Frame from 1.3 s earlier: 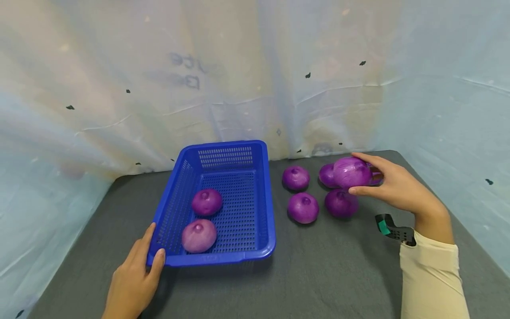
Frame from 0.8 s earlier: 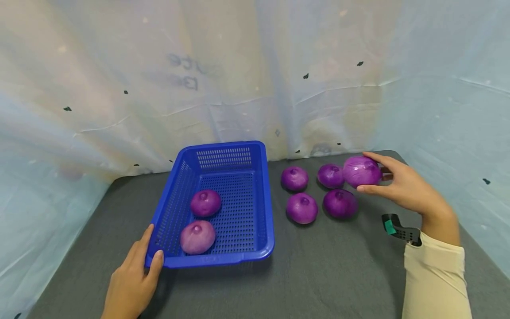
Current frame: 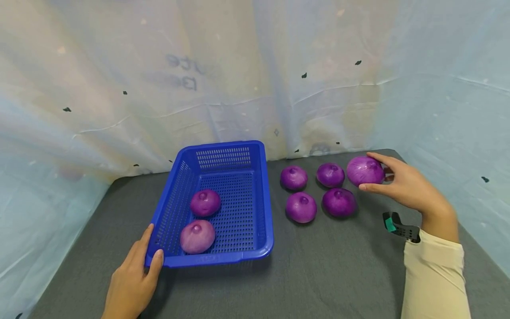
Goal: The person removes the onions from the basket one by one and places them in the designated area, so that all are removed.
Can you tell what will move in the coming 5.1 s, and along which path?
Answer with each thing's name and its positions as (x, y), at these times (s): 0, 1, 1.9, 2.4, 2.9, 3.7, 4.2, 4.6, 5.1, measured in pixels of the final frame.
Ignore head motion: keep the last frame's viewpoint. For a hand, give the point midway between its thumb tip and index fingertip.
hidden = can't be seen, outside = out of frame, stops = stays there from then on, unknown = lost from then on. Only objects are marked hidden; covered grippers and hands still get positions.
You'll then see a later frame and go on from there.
glossy purple onion: (365, 171) (372, 180) (373, 191) stops
right hand: (362, 171) (367, 179) (368, 191) (369, 189) (371, 176) (355, 171) (338, 175) (330, 176) (286, 182)

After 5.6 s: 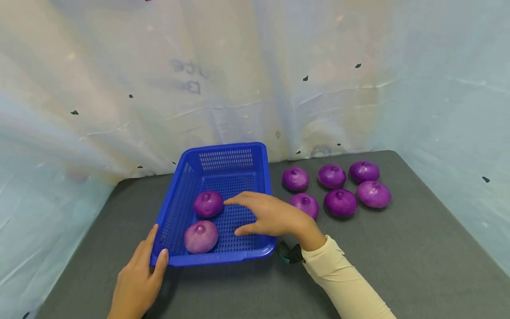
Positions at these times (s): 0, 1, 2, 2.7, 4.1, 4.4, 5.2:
pale pink-purple onion: (201, 237) (201, 237) (208, 241) (212, 229) (247, 213) (251, 211) (272, 201)
right hand: (226, 220) (200, 234) (199, 243) (204, 229) (240, 211) (245, 211) (268, 200)

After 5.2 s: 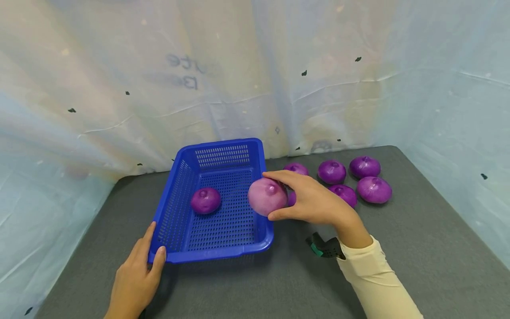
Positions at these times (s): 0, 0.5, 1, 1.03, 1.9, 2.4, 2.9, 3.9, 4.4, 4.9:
pale pink-purple onion: (268, 197) (291, 195) (311, 191) (312, 191) (313, 198) (309, 205) (307, 225) (312, 237) (313, 241) (313, 241)
right hand: (264, 196) (287, 195) (307, 190) (308, 190) (308, 197) (305, 205) (302, 225) (308, 236) (292, 227) (228, 211)

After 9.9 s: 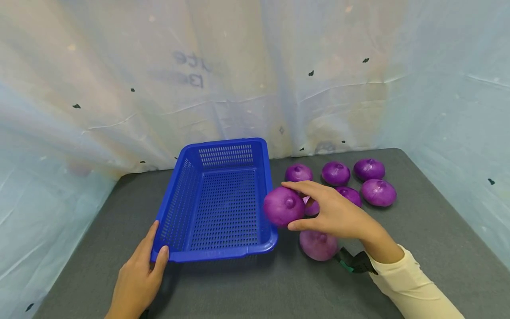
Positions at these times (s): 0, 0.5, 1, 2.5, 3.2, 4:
deep purple onion: (284, 206) (303, 200) (320, 203) (346, 213) (356, 231) (358, 237)
right hand: (282, 206) (302, 200) (319, 202) (344, 210) (354, 229) (358, 231)

